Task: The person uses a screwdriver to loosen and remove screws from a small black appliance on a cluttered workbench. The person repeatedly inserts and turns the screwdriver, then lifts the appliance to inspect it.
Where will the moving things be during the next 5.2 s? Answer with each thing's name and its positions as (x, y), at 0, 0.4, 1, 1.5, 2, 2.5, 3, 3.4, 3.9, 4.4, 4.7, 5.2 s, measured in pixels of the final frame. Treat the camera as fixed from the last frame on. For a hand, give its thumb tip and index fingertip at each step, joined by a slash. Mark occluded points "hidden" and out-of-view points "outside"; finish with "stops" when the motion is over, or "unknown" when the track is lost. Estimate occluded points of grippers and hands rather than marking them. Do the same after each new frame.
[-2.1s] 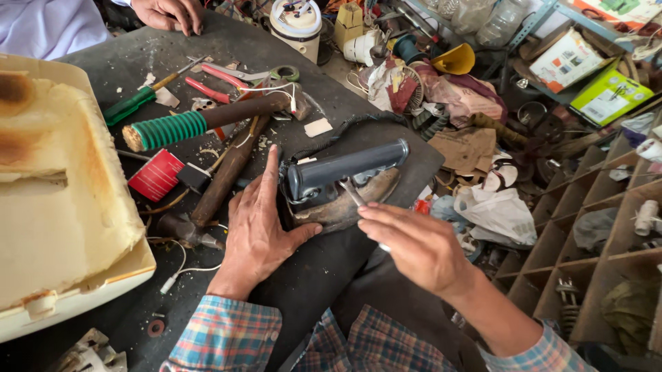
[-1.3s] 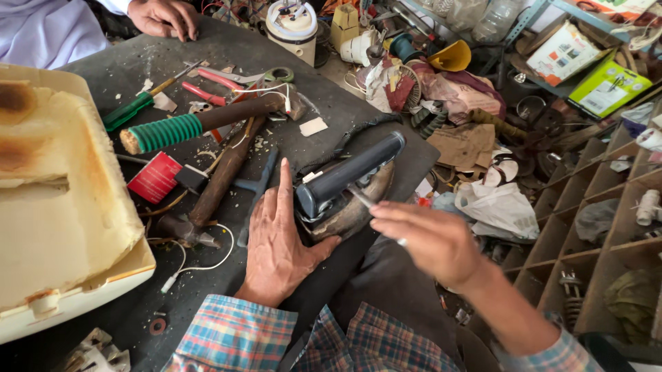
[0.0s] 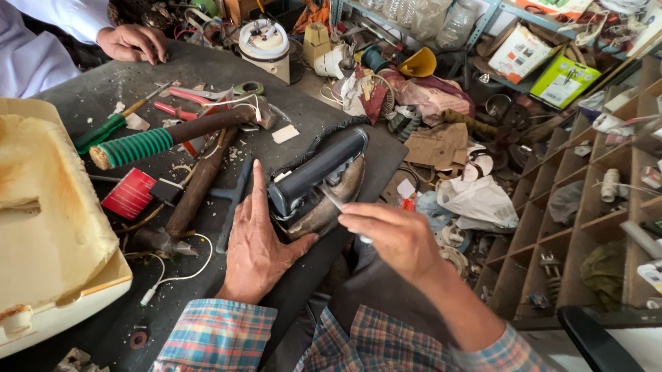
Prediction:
small silver wrench: (342, 211) (353, 197) (338, 209) (319, 212) (339, 207) (353, 197) (340, 206) (331, 208) (324, 206) (322, 209) (337, 210) (358, 198)
right hand: (362, 225)/(346, 217) (374, 208)/(360, 204) (348, 228)/(338, 217) (315, 240)/(310, 221) (342, 234)/(333, 219) (375, 216)/(362, 209) (353, 233)/(343, 224) (334, 235)/(321, 219) (323, 228)/(311, 213) (322, 237)/(308, 219) (342, 226)/(334, 216) (381, 215)/(368, 206)

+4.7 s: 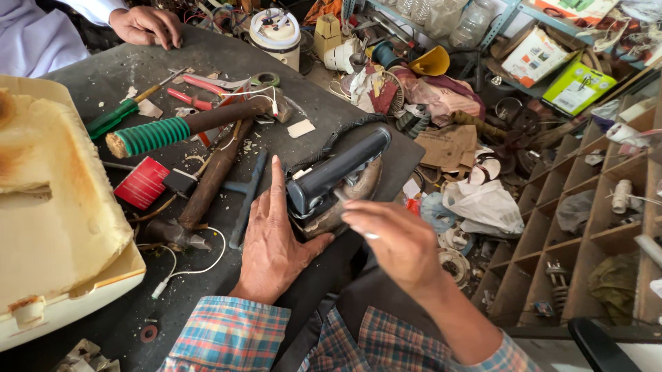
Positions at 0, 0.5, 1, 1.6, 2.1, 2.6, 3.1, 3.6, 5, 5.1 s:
small silver wrench: (352, 210) (372, 198) (360, 205) (353, 208) (337, 209) (363, 206) (360, 208) (349, 209) (331, 211) (333, 217)
right hand: (356, 226)/(348, 216) (395, 216)/(382, 206) (377, 233)/(368, 225) (360, 241)/(353, 227) (325, 240)/(317, 220) (378, 226)/(368, 214) (376, 237)/(368, 223) (355, 242)/(346, 222) (322, 240)/(315, 230) (323, 246)/(316, 236)

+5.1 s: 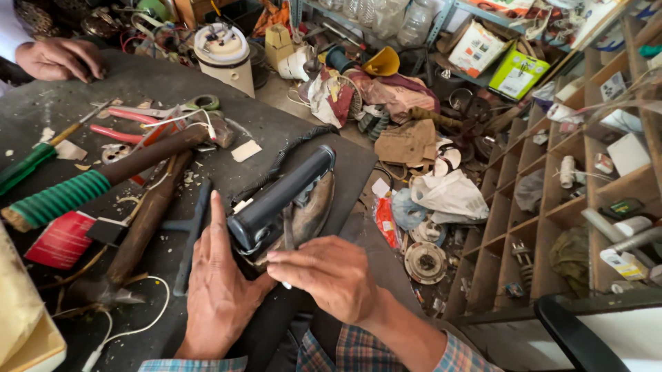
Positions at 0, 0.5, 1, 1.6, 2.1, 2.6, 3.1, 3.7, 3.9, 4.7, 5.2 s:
clothes iron with black handle: (287, 205) (280, 215) (273, 229) (287, 218) (293, 204) stops
small silver wrench: (289, 242) (293, 245) (352, 191) (367, 182) (331, 221) (326, 219) (313, 230) (295, 235) (287, 236) (318, 228) (311, 232)
left hand: (279, 267)/(208, 194) (272, 279)/(200, 198) (275, 296)/(191, 217) (283, 284)/(203, 206) (286, 265)/(210, 193) (288, 262)/(214, 192) (290, 261)/(214, 191) (285, 259)/(214, 188) (275, 260)/(212, 185) (288, 259)/(214, 188) (289, 258)/(215, 188)
right hand: (282, 275)/(273, 266) (307, 268)/(298, 267) (335, 222)/(332, 174) (356, 201)/(344, 162) (357, 249)/(347, 243) (351, 245)/(339, 240) (334, 263)/(320, 250) (303, 273)/(290, 263) (281, 276)/(270, 261) (336, 258)/(327, 254) (328, 262)/(315, 256)

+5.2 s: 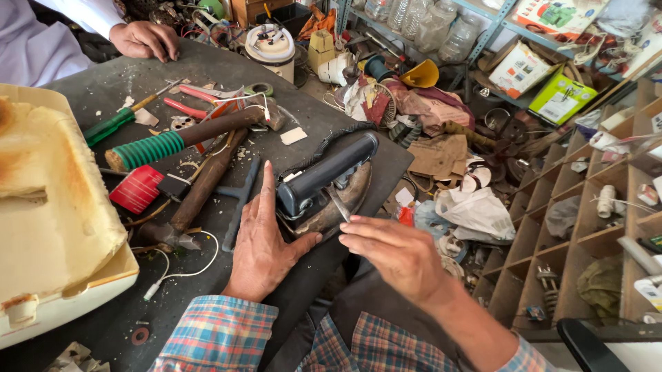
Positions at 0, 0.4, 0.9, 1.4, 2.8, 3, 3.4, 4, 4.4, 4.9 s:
small silver wrench: (344, 214) (319, 209) (358, 207) (351, 210) (324, 213) (322, 210) (324, 212) (325, 213) (349, 207) (356, 208)
left hand: (318, 239)/(261, 164) (301, 229)/(256, 161) (318, 240)/(261, 164) (318, 241)/(261, 164) (312, 240)/(259, 162) (312, 238)/(259, 161) (314, 236)/(261, 162) (316, 239)/(261, 166) (318, 243)/(261, 167) (319, 244)/(261, 166)
right hand: (356, 244)/(345, 236) (304, 248)/(293, 231) (377, 236)/(368, 224) (372, 241)/(358, 226) (337, 252)/(312, 235) (326, 246)/(310, 227) (327, 234)/(315, 220) (326, 238)/(314, 227) (363, 221)/(354, 220) (376, 220)/(363, 221)

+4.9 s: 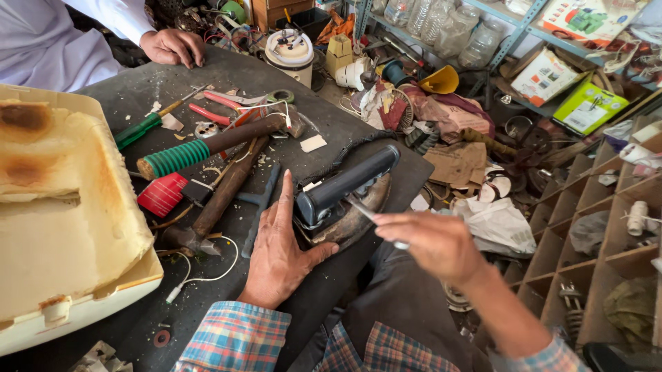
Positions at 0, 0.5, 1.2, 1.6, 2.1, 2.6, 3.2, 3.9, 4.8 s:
small silver wrench: (373, 218) (362, 222) (343, 224) (355, 222) (378, 211) (369, 219) (363, 219) (345, 222) (372, 218)
right hand: (394, 231)/(381, 231) (381, 241)/(368, 232) (344, 250)/(337, 233) (364, 242)/(356, 232) (402, 231)/(389, 220) (389, 244)/(373, 229) (380, 248)/(369, 231) (339, 246)/(332, 229) (386, 240)/(377, 232)

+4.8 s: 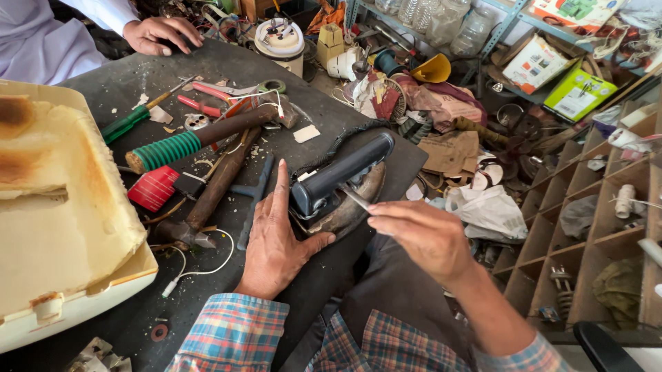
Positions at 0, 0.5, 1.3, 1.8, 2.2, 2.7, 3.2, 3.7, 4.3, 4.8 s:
small silver wrench: (367, 208) (364, 211) (354, 211) (344, 212) (341, 209) (337, 217) (365, 210) (361, 210) (336, 212) (358, 209)
right hand: (382, 229)/(373, 222) (378, 240)/(370, 230) (359, 244)/(347, 228) (339, 237)/(328, 220) (342, 241)/(330, 223) (341, 242)/(333, 231) (381, 230)/(375, 224) (377, 234)/(366, 222) (330, 244)/(320, 227) (375, 233)/(364, 221)

